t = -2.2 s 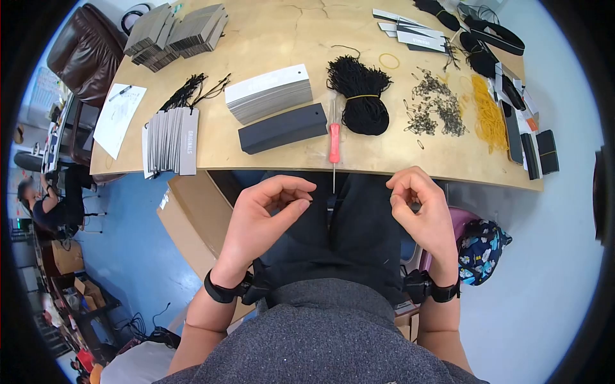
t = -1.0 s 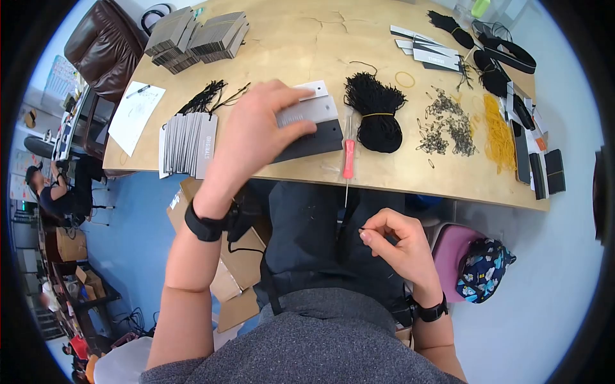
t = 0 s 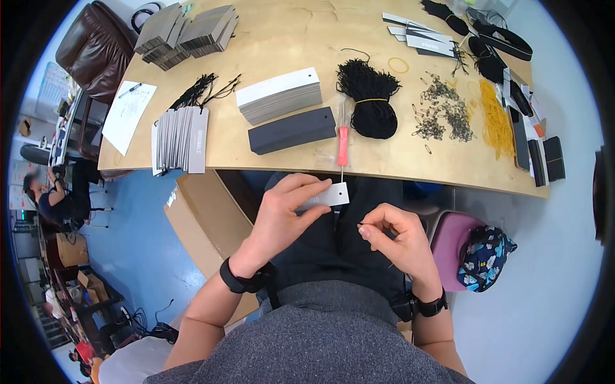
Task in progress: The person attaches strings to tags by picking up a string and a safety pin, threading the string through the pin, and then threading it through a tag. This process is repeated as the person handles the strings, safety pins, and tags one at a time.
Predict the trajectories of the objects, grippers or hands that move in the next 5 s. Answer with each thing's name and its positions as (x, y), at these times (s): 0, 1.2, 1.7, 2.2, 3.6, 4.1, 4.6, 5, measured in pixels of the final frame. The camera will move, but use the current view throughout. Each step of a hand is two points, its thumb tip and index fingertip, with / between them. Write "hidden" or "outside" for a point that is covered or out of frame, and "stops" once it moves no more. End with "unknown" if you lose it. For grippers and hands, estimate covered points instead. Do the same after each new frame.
light grey paper tag: (320, 198) (323, 216) (317, 223) (311, 217) (276, 237) (198, 124) (179, 98) (157, 157)
black string: (360, 225) (347, 218) (336, 217) (334, 217) (334, 216) (202, 94) (197, 70) hidden
left hand: (324, 211)/(329, 183) (330, 221)/(338, 211) (321, 229)/(333, 217) (316, 224)/(326, 209) (271, 238)/(294, 209) (191, 131)/(193, 101) (175, 97)/(173, 68) (195, 132)/(187, 103)
right hand: (362, 229)/(365, 230) (350, 220)/(347, 227) (347, 206)/(345, 202) (350, 219)/(355, 238) (386, 201)/(371, 205) (370, 223)/(350, 216) (359, 216)/(343, 207) (381, 160)/(382, 151)

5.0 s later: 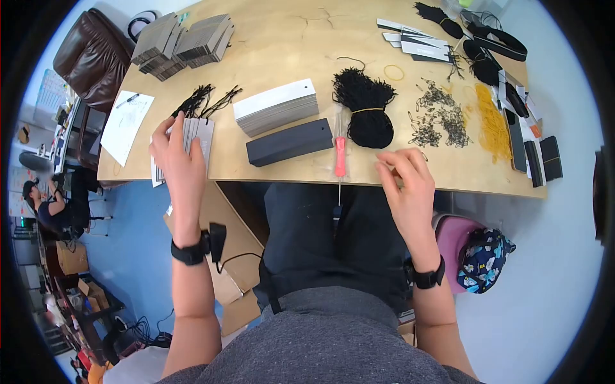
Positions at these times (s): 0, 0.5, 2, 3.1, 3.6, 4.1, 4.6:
black string: hidden (373, 144) (353, 209) (348, 206) (354, 209) (343, 199) (343, 197)
small safety pin: (425, 156) (425, 156) (425, 156) (425, 156) (425, 156) (427, 152) (411, 167)
left hand: (193, 145)/(185, 116) (322, 214)/(336, 199) (326, 195)/(342, 197) (339, 204)/(344, 185) (347, 211)/(351, 206) (336, 198)/(341, 196) (333, 197)/(339, 194)
right hand: (377, 170)/(379, 161) (377, 151)/(381, 148) (371, 222)/(371, 213) (360, 219)/(364, 212) (429, 168)/(433, 165) (431, 158)/(434, 160) (410, 169)/(411, 171)

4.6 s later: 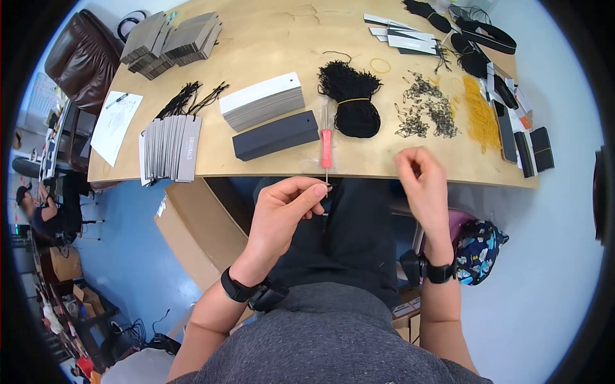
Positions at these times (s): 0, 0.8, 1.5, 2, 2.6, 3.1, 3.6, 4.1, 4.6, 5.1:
black string: (330, 188) (330, 192) (332, 201) (326, 198) (328, 205) (327, 212) (327, 201) (327, 203) (338, 201) (331, 225)
small safety pin: (399, 156) (333, 191) (332, 201) (326, 200) hidden hidden hidden hidden hidden hidden
left hand: (320, 188)/(326, 185) (322, 191)/(327, 187) (324, 199)/(330, 199) (314, 202)/(321, 196) (318, 202)/(324, 201) (318, 204)/(328, 207) (316, 203)/(318, 202) (320, 206)/(324, 200) (319, 208)/(328, 200) (319, 216)/(328, 196)
right hand: (398, 158)/(399, 161) (342, 185)/(336, 200) (344, 202)/(344, 193) (336, 205)/(342, 203) (345, 203)/(343, 191) (338, 217)/(336, 203) (337, 204)/(340, 197) (336, 204)/(342, 201) (357, 203)/(363, 199) (346, 228)/(343, 175)

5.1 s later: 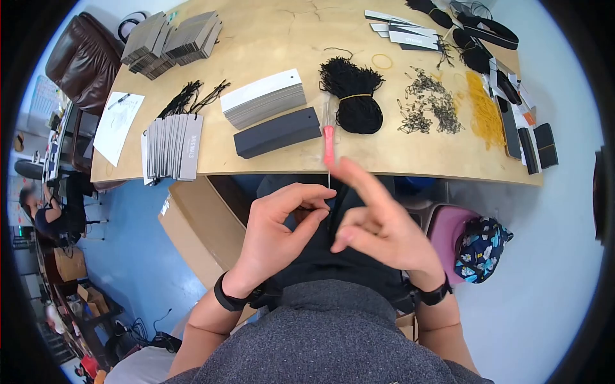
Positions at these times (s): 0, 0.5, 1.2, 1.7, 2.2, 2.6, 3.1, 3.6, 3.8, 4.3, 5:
light grey paper tag: (260, 90) (260, 90) (283, 123) (282, 118) (310, 198) (315, 194) (320, 203) (306, 222) (304, 223) (301, 220) (301, 218)
black paper tag: (277, 131) (277, 131) (277, 131) (295, 124) hidden hidden hidden hidden hidden hidden hidden
black string: (332, 223) (346, 197) (344, 214) (342, 221) (349, 220) (335, 212) (337, 206) (323, 219) (324, 219) (322, 217) (318, 223)
left hand: (321, 213)/(329, 193) (287, 122)/(290, 103) (293, 132)/(288, 112) (288, 127)/(283, 107) (313, 209)/(314, 185) (319, 203)/(319, 179) (319, 211)/(325, 197) (311, 225)/(321, 213) (309, 228)/(320, 216) (303, 225)/(314, 212) (306, 225)/(315, 212)
right hand: (347, 225)/(345, 172) (349, 202)/(350, 200) (348, 217)/(350, 217) (346, 225)/(348, 225) (353, 222)/(354, 223) (339, 215)/(339, 218) (344, 209)/(341, 214) (343, 203)/(336, 192) (330, 208)/(328, 196) (332, 213)/(335, 219) (321, 234)/(321, 223)

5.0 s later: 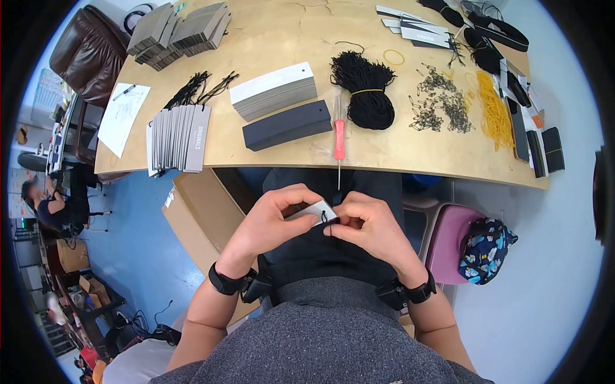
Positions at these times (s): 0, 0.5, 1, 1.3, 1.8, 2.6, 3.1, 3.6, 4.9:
light grey paper tag: (310, 213) (306, 222) (238, 182) (192, 120) (148, 146) hidden hidden hidden hidden
black string: (327, 219) (362, 215) (276, 147) (195, 72) hidden hidden hidden hidden hidden
black string: hidden hidden hidden hidden (377, 127) (340, 189) (351, 189) (336, 193) (346, 191)
left hand: (315, 220)/(324, 208) (313, 227)/(327, 208) (237, 183)/(241, 138) (184, 122)/(185, 88) (212, 150)/(210, 121) (346, 160)/(361, 164) (334, 177)/(351, 178) (316, 163)/(338, 161) (340, 195)/(343, 189)
right hand: (330, 230)/(330, 219) (392, 194)/(385, 200) (392, 207)/(369, 197) (376, 221)/(359, 213) (383, 134)/(386, 127) (332, 248)/(328, 241) (369, 189)/(365, 179) (355, 214)/(359, 202) (420, 140)/(421, 135)

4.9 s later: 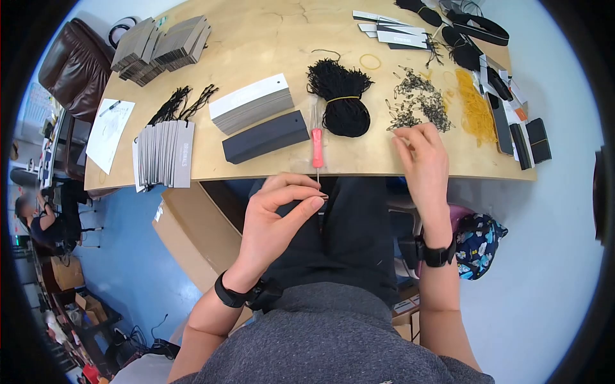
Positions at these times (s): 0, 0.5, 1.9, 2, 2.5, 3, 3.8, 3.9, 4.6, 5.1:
small safety pin: (393, 132) (392, 132) (320, 195) (320, 196) (335, 180) hidden hidden hidden hidden hidden
left hand: (318, 202)/(321, 197) (311, 195)/(315, 189) (315, 198)/(320, 195) (316, 198)/(319, 195) (307, 203)/(313, 200) (310, 195)/(315, 187) (320, 206)/(322, 197) (321, 204)/(323, 198) (318, 209)/(321, 211) (315, 200)/(318, 195)
right hand: (397, 143)/(398, 138) (394, 138)/(398, 137) (330, 202)/(332, 190) (331, 202)/(334, 194) (343, 187)/(348, 184) (333, 208)/(340, 204) (331, 207)/(342, 201) (329, 206)/(339, 197) (338, 214)/(335, 205) (334, 204)/(335, 196)

